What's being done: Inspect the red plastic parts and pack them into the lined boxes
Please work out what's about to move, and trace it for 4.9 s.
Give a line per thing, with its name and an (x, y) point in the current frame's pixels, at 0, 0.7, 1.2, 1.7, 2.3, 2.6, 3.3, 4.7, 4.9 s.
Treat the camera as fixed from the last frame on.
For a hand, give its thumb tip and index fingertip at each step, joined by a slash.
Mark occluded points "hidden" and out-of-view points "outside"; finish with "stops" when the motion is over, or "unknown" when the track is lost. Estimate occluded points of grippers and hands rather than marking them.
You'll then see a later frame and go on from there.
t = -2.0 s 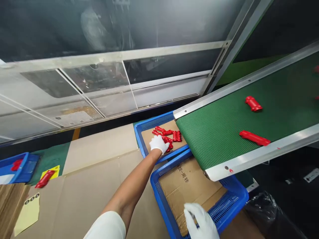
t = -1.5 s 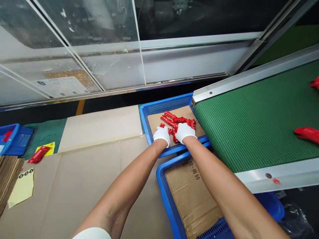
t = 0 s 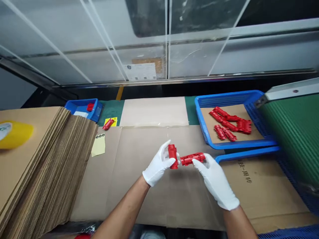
red plastic part: (172, 156) (156, 177) (160, 179) (159, 176) stops
red plastic part: (192, 159) (167, 177) (169, 177) (165, 174) stops
red plastic part: (220, 133) (220, 133) (220, 133) (220, 133) (220, 133) (222, 129) (221, 139) (151, 178) (153, 176)
red plastic part: (229, 134) (229, 134) (229, 134) (229, 134) (229, 134) (228, 127) (227, 137) (178, 184) (180, 184)
left hand: (176, 159)/(170, 143) (155, 167)/(156, 172) (157, 168)/(158, 174) (158, 166)/(157, 171) (156, 163)/(154, 170) (157, 159)/(155, 165) (191, 163)/(187, 156) (153, 166)/(150, 173) (152, 166)/(152, 171)
right hand: (194, 159)/(194, 158) (164, 166)/(169, 171) (170, 182)/(172, 175) (162, 184)/(164, 176) (177, 186)/(180, 164) (220, 134)/(228, 129) (220, 142)/(215, 145) (175, 180)/(177, 172) (175, 181)/(178, 171)

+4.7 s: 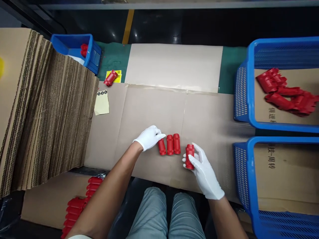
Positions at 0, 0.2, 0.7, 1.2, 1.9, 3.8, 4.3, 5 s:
red plastic part: (170, 145) (170, 145) (170, 145) (170, 145) (170, 145) (44, 201) (61, 201) (49, 212)
red plastic part: (176, 143) (176, 143) (176, 143) (176, 143) (176, 143) (176, 154) (123, 174) (52, 201)
red plastic part: (161, 146) (164, 145) (164, 145) (163, 147) (164, 147) (57, 203) (78, 197) (79, 198)
red plastic part: (190, 157) (192, 157) (191, 158) (188, 156) (188, 140) (171, 147) (117, 169) (45, 198)
left hand: (165, 134)/(160, 141) (163, 134)/(162, 139) (164, 136)/(159, 142) (162, 133)/(160, 137) (164, 143)/(161, 132) (51, 192)/(56, 194) (73, 188)/(75, 192) (72, 190)/(78, 188)
right hand: (190, 154)/(191, 144) (190, 154)/(193, 144) (189, 156)/(193, 145) (187, 161)/(192, 145) (186, 141)/(191, 133) (161, 147)/(171, 141) unknown

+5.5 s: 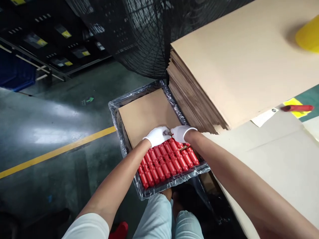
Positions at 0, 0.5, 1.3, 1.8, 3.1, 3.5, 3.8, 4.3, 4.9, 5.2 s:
red plastic part: outside outside outside outside outside outside outside outside (301, 228) (292, 218)
red plastic part: outside outside outside outside outside outside outside outside outside (304, 236)
left hand: (170, 138)/(170, 136) (176, 137)/(174, 140) (170, 132)/(169, 133) (247, 214)/(242, 216) outside outside outside outside outside/(318, 232) (312, 232)/(314, 229)
right hand: (172, 139)/(173, 136) (174, 138)/(175, 133) (178, 134)/(177, 133) outside outside outside outside outside outside outside

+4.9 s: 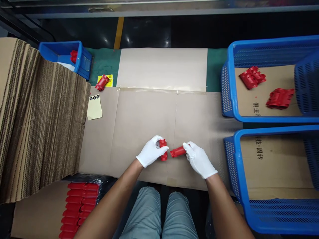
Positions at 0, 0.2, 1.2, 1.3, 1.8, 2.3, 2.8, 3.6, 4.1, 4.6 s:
red plastic part: (179, 151) (172, 148) (167, 148) stops
red plastic part: (248, 80) (248, 80) (248, 80) (248, 80) (249, 75) (239, 112) (161, 167) (150, 154) (150, 144) (152, 142)
red plastic part: (257, 75) (257, 75) (257, 75) (257, 75) (256, 72) (247, 110) (176, 183) (181, 144) (178, 146) (176, 147)
left hand: (167, 148)/(164, 144) (165, 146)/(163, 144) (162, 134)/(159, 137) (159, 131)/(157, 137) (152, 132)/(153, 137) (170, 138)/(168, 131) (165, 173)/(163, 171) (154, 157)/(154, 160) (155, 147)/(149, 140) (155, 144)/(150, 138)
right hand: (183, 143)/(186, 152) (169, 139)/(175, 143) (173, 136)/(172, 135) (181, 130)/(179, 128) (241, 86)/(255, 75) (231, 123)/(241, 109) (174, 191)/(177, 181) (179, 138)/(183, 140) (177, 135)/(177, 141) (174, 136)/(177, 142)

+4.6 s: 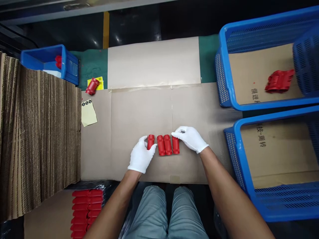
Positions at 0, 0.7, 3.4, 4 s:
red plastic part: (161, 145) (161, 146) outside outside
red plastic part: (167, 145) (167, 145) hidden outside
red plastic part: (151, 142) (154, 148) outside outside
red plastic part: (175, 144) (174, 146) hidden (64, 234)
left hand: (153, 144)/(148, 138) (155, 141)/(157, 136) outside outside
right hand: (172, 133)/(175, 139) (168, 140)/(166, 133) unknown

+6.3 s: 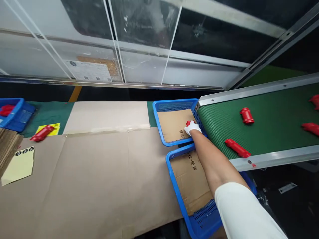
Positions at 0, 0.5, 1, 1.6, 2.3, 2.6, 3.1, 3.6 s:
red plastic part: (188, 124) (176, 119) (94, 220) (80, 229) outside outside outside outside
red plastic part: (191, 123) (178, 120) (106, 211) (107, 217) (84, 230) outside outside outside
right hand: (186, 125)/(189, 122) (175, 120)/(175, 116) (104, 212)/(92, 222) (109, 205)/(100, 216) (85, 226)/(88, 215) outside unknown

